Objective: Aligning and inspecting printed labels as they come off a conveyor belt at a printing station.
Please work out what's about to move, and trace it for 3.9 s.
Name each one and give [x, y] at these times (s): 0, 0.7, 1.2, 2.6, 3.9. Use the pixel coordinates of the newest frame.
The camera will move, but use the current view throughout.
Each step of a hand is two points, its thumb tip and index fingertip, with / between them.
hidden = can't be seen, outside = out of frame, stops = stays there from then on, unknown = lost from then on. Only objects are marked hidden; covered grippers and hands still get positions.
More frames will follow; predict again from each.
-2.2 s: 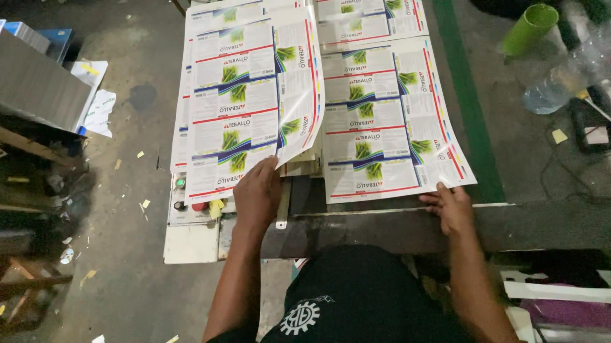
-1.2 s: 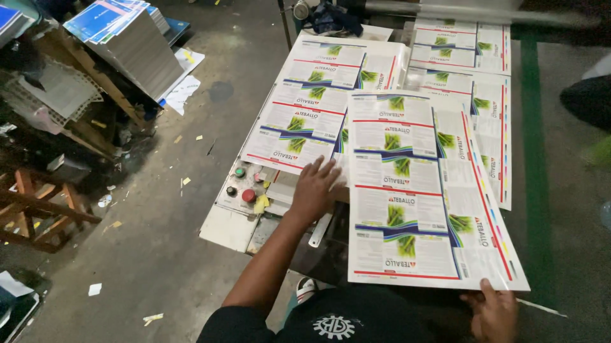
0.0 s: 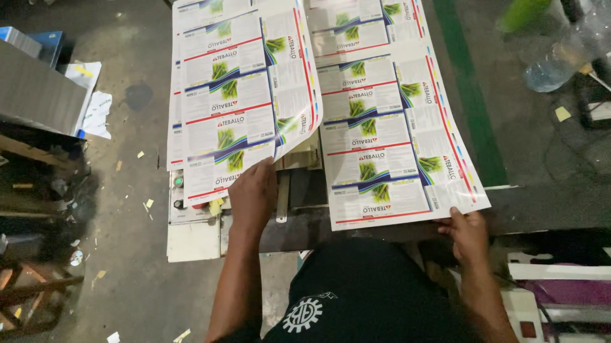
printed label sheet: [391, 133] [394, 82] stops
printed label sheet: [248, 100] [262, 115] [327, 135] [398, 142] outside
printed label sheet: [234, 10] [234, 10] [234, 10] [239, 104] [268, 147]
left hand: [273, 169]/[271, 160] [306, 185]/[304, 175] [359, 208]/[355, 190] [271, 165]/[270, 161] [366, 213]/[362, 190]
right hand: [454, 208]/[451, 202] [427, 193]/[427, 181] [395, 199]/[391, 190] [458, 214]/[459, 205] [384, 186]/[380, 175]

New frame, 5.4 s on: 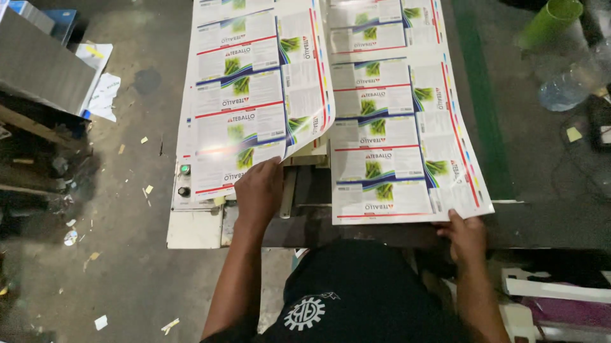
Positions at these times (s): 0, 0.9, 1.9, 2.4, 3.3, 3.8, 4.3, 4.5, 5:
printed label sheet: [403, 138] [342, 16] [342, 16] [342, 16] [342, 16] [342, 16] [342, 16] [342, 16] hidden
printed label sheet: [260, 100] [245, 105] [386, 130] [385, 122] [381, 99] [378, 5] stops
printed label sheet: hidden [233, 8] [233, 8] [223, 69] [244, 94] [263, 101] [338, 115] [364, 125] [403, 140]
left hand: [281, 167]/[280, 160] [286, 176]/[287, 164] [291, 162]/[269, 133] [259, 149]/[261, 141] [274, 169]/[272, 162] [284, 182]/[288, 167] [355, 199]/[355, 178] [308, 164]/[305, 147] [280, 160]/[277, 141]
right hand: [451, 212]/[451, 203] [433, 162]/[435, 155] [453, 200]/[454, 185] unknown

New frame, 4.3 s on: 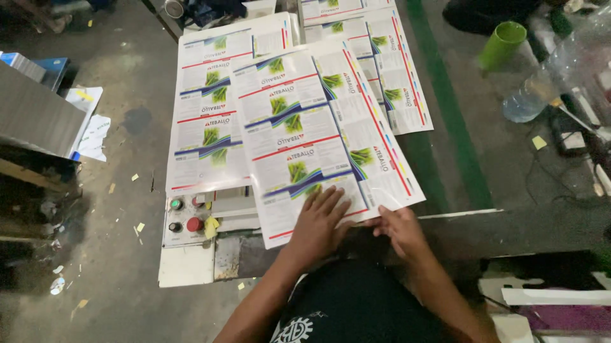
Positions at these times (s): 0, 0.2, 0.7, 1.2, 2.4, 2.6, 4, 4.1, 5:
printed label sheet: [323, 143] [348, 149] [387, 161] [379, 160] [342, 42] stops
printed label sheet: [221, 105] [221, 105] [221, 105] [234, 116] [308, 154] [332, 157] [375, 146] [372, 138] [343, 49]
printed label sheet: hidden hidden hidden hidden [218, 105] [218, 105] [237, 121] [234, 120] [313, 147]
left hand: [347, 221]/[344, 200] [299, 189]/[295, 173] [271, 187]/[268, 169] [266, 179]/[265, 174] [337, 218]/[333, 199] [297, 190]/[294, 176] [262, 185]/[262, 181] [248, 174]/[247, 168] [346, 224]/[343, 203]
right hand: [382, 210]/[376, 204] [414, 212]/[411, 206] [445, 232]/[444, 226] [437, 234]/[434, 228] [397, 216]/[391, 212] [422, 220]/[417, 215] [433, 215]/[430, 211] [430, 203]/[426, 200] [390, 214]/[387, 206]

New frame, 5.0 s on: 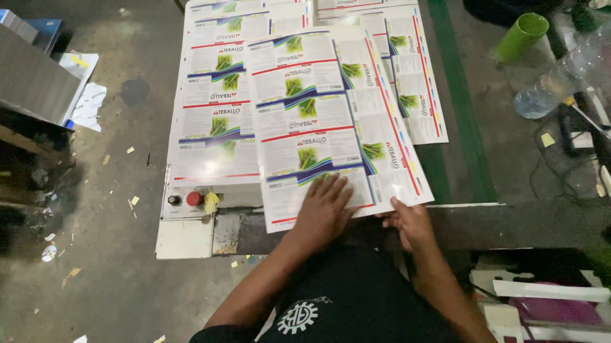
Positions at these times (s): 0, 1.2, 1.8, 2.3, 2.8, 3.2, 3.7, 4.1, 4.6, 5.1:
printed label sheet: [329, 129] [397, 154] [394, 124] [368, 23] stops
printed label sheet: [229, 91] [245, 90] [249, 99] [308, 130] [349, 142] [389, 146] [404, 152] [394, 147] [363, 18] [363, 18]
printed label sheet: hidden hidden hidden [235, 71] [235, 71] [235, 71] [244, 81] [254, 97] [252, 103] [312, 138]
left hand: [352, 209]/[350, 188] [263, 158]/[261, 152] [265, 165]/[264, 157] [356, 207]/[356, 195] [292, 169]/[288, 155] [278, 170]/[252, 141] [251, 153]/[251, 147] [267, 165]/[266, 161] [274, 173]/[273, 166] [363, 214]/[360, 202]
right hand: [394, 201]/[391, 193] [449, 231]/[448, 224] [434, 199]/[433, 193] [377, 214]/[370, 201] [427, 208]/[423, 203] [455, 221]/[453, 214] [460, 232]/[457, 224] [446, 230]/[444, 222] [435, 200]/[436, 191] [376, 203]/[371, 197]

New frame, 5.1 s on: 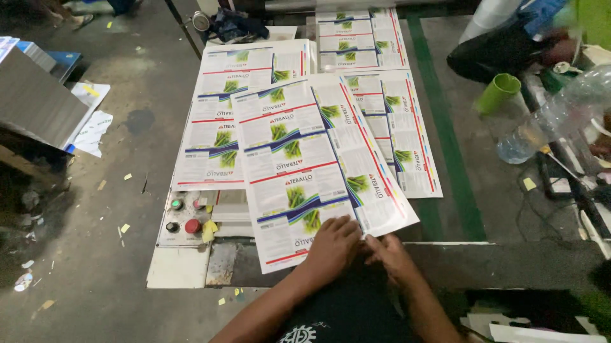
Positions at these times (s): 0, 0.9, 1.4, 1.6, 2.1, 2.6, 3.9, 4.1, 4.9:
printed label sheet: [317, 170] [394, 186] [400, 190] [397, 184] [387, 157] [376, 72] stops
printed label sheet: [229, 110] [229, 110] [265, 129] [267, 127] [271, 131] [315, 149] [396, 189] [399, 184] [386, 150]
printed label sheet: hidden hidden [272, 73] [272, 73] [272, 73] [272, 73] [274, 114] [284, 119] [277, 128]
left hand: [359, 245]/[356, 234] [272, 198]/[260, 178] [271, 188]/[270, 184] [272, 191]/[271, 188] [274, 194]/[273, 189] [331, 230]/[336, 218] [263, 188]/[265, 180] [270, 188]/[271, 179] [274, 200]/[275, 192]
right hand: [371, 237]/[366, 231] [444, 258]/[442, 252] [443, 268]/[442, 262] [439, 264]/[437, 258] [412, 220]/[408, 217] [379, 242]/[373, 230] [437, 268]/[436, 261] [436, 267]/[436, 259] [417, 220]/[414, 214]

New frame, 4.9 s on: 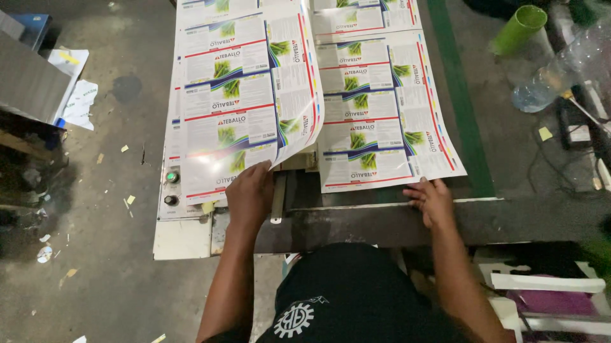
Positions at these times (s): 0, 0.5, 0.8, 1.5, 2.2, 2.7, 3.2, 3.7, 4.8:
printed label sheet: [387, 112] [359, 20] [359, 20] [359, 20] [359, 20] [359, 20] [359, 20] hidden hidden
printed label sheet: [248, 103] [319, 122] [334, 134] [403, 146] [390, 142] [365, 19] stops
printed label sheet: hidden [226, 82] [226, 82] [226, 82] [249, 98] [244, 109] [314, 131] [381, 133] [391, 145]
printed label sheet: hidden hidden hidden hidden hidden [225, 83] [225, 83] [225, 83] [248, 103]
left hand: [269, 173]/[269, 164] [348, 208]/[350, 191] [323, 189]/[320, 170] [269, 170]/[262, 153] [271, 168]/[271, 162] [277, 179]/[277, 168] [362, 218]/[358, 200] [284, 162]/[271, 142] [270, 171]/[270, 160]
right hand: [422, 180]/[420, 174] [375, 206]/[368, 198] [411, 201]/[409, 193] [453, 223]/[452, 216] [440, 220]/[438, 214] [431, 200]/[433, 189] [379, 203]/[376, 195] [435, 209]/[435, 203] [439, 219]/[436, 216]

